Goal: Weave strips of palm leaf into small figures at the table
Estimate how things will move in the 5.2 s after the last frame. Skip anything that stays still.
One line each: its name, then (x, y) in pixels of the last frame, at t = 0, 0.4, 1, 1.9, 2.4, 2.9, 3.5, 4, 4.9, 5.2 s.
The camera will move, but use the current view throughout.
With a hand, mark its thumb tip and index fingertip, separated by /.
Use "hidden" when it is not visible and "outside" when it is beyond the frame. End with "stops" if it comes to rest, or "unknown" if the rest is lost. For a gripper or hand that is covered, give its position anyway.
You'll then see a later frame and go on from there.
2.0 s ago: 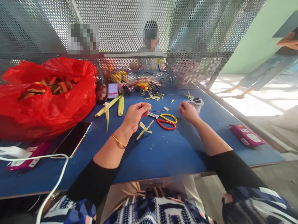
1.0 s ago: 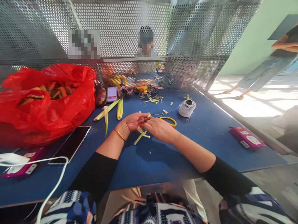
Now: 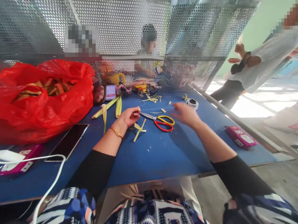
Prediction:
red and yellow handled scissors: (160, 122) (167, 126) (179, 120) (178, 128) (178, 128) (178, 128) (178, 128) (178, 128) (187, 129) (174, 126)
small folded palm leaf piece: (139, 110) (138, 110) (139, 110) (144, 110) (140, 108) (145, 107) (153, 112) (148, 111) (144, 110) (146, 110)
left hand: (139, 109)/(138, 108) (139, 108)/(138, 108) (139, 109)/(138, 109) (146, 110)/(144, 111) (142, 107)/(140, 108) (146, 106)/(144, 107) (153, 111)/(153, 112) (149, 110)/(147, 111) (144, 109)/(142, 110) (146, 110)/(144, 111)
right hand: (173, 114)/(173, 108) (170, 131)/(166, 124) (173, 116)/(172, 121) (146, 115)/(144, 111) (161, 114)/(160, 118) (162, 110)/(161, 108) (152, 111)/(153, 114) (172, 121)/(173, 118) (187, 134)/(183, 126) (170, 135)/(170, 121)

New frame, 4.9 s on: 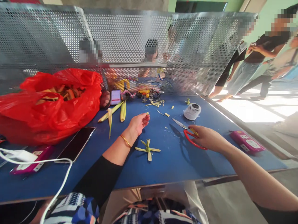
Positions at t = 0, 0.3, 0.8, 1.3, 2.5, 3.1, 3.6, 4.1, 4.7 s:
red and yellow handled scissors: (190, 133) (177, 129) (165, 130) (165, 130) (178, 127) stops
small folded palm leaf piece: (148, 114) (150, 114) (150, 114) (151, 114) (155, 115) (151, 115) (151, 115) (147, 116) (157, 116)
left hand: (148, 113)/(146, 114) (150, 114)/(148, 115) (149, 115)/(151, 114) (149, 116)/(152, 114) (155, 115)/(153, 115) (151, 115)/(150, 115) (151, 115)/(150, 115) (149, 115)/(147, 115) (159, 116)/(158, 116)
right hand: (191, 138)/(186, 130) (173, 138)/(173, 125) (159, 137)/(161, 127) (158, 134)/(160, 128) (165, 119)/(164, 118) (165, 117)/(163, 117) (154, 119)/(156, 122) (186, 121)/(189, 124) (159, 115)/(157, 115)

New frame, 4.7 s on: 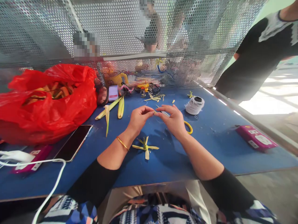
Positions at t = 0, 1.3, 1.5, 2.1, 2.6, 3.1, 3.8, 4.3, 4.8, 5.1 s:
cross-shaped woven palm leaf figure: (146, 147) (146, 134) (144, 119) (151, 120) (149, 121) stops
left hand: (156, 113)/(155, 112) (146, 131)/(144, 134) (141, 119)/(142, 119) (145, 116)/(147, 118) (151, 122)/(151, 119) (150, 120)/(151, 118) (150, 123)/(152, 118) (150, 121)/(151, 118) (150, 122)/(151, 119) (151, 124)/(149, 121)
right hand: (157, 111)/(155, 112) (153, 116)/(157, 119) (160, 111)/(160, 114) (152, 118)/(154, 120) (151, 119)/(153, 121) (150, 121)/(150, 122) (150, 120)/(152, 122) (152, 119)/(154, 120) (149, 120)/(152, 122) (150, 121)/(154, 122)

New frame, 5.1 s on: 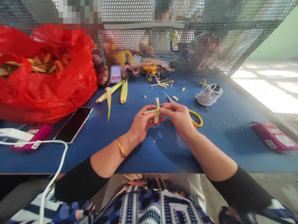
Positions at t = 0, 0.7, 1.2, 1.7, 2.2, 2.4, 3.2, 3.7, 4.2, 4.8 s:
cross-shaped woven palm leaf figure: (158, 111) (158, 112) (152, 110) (156, 112) (158, 115) (159, 113) (156, 117) (156, 117) (156, 117) (153, 117)
left hand: (160, 112)/(157, 108) (162, 111)/(158, 110) (154, 108)/(152, 108) (159, 111)/(156, 112) (159, 110)/(158, 113) (162, 111)/(159, 112) (162, 113)/(157, 114) (162, 113)/(157, 114) (159, 112)/(157, 112) (158, 114)/(155, 113)
right hand: (159, 109)/(162, 111) (158, 111)/(162, 113) (153, 119)/(151, 121) (157, 112)/(159, 115) (161, 112)/(161, 114) (162, 110)/(164, 113) (161, 112)/(164, 113) (161, 112)/(164, 114) (162, 112)/(164, 114) (158, 115)/(156, 115)

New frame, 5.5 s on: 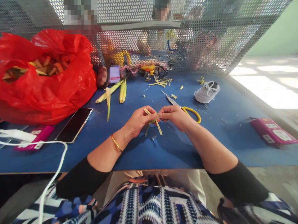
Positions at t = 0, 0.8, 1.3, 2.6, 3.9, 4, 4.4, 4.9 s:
cross-shaped woven palm leaf figure: (155, 118) (153, 115) (153, 115) (150, 114) (151, 113) (150, 113) (149, 113) (146, 112)
left hand: (161, 115)/(155, 115) (159, 113)/(154, 112) (160, 118)/(153, 113) (157, 112)/(154, 115) (156, 114)/(156, 114) (157, 115)/(155, 115) (156, 113)/(155, 114) (152, 108)/(149, 112)
right hand: (156, 115)/(159, 118) (159, 110)/(159, 115) (158, 112)/(158, 116) (156, 113)/(157, 113) (154, 114)/(158, 117) (153, 113)/(159, 117) (154, 112)/(157, 116) (177, 104)/(176, 104)

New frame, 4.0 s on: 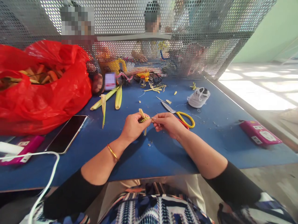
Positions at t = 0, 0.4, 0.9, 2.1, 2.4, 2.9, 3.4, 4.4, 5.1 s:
cross-shaped woven palm leaf figure: (145, 119) (144, 119) (141, 118) (144, 118) (145, 120) (150, 124) (144, 120) (150, 122) (149, 119)
left hand: (152, 121)/(150, 121) (151, 119)/(150, 120) (147, 114)/(144, 118) (149, 115)/(148, 119) (152, 117)/(148, 122) (155, 122)/(156, 123) (148, 116)/(148, 118) (159, 123)/(154, 122) (155, 119)/(153, 116)
right hand: (148, 119)/(154, 122) (149, 118)/(153, 121) (171, 109)/(171, 109) (151, 117)/(154, 118) (154, 117)/(154, 121) (149, 116)/(157, 119) (150, 119)/(155, 123) (154, 115)/(154, 116) (152, 117)/(157, 121)

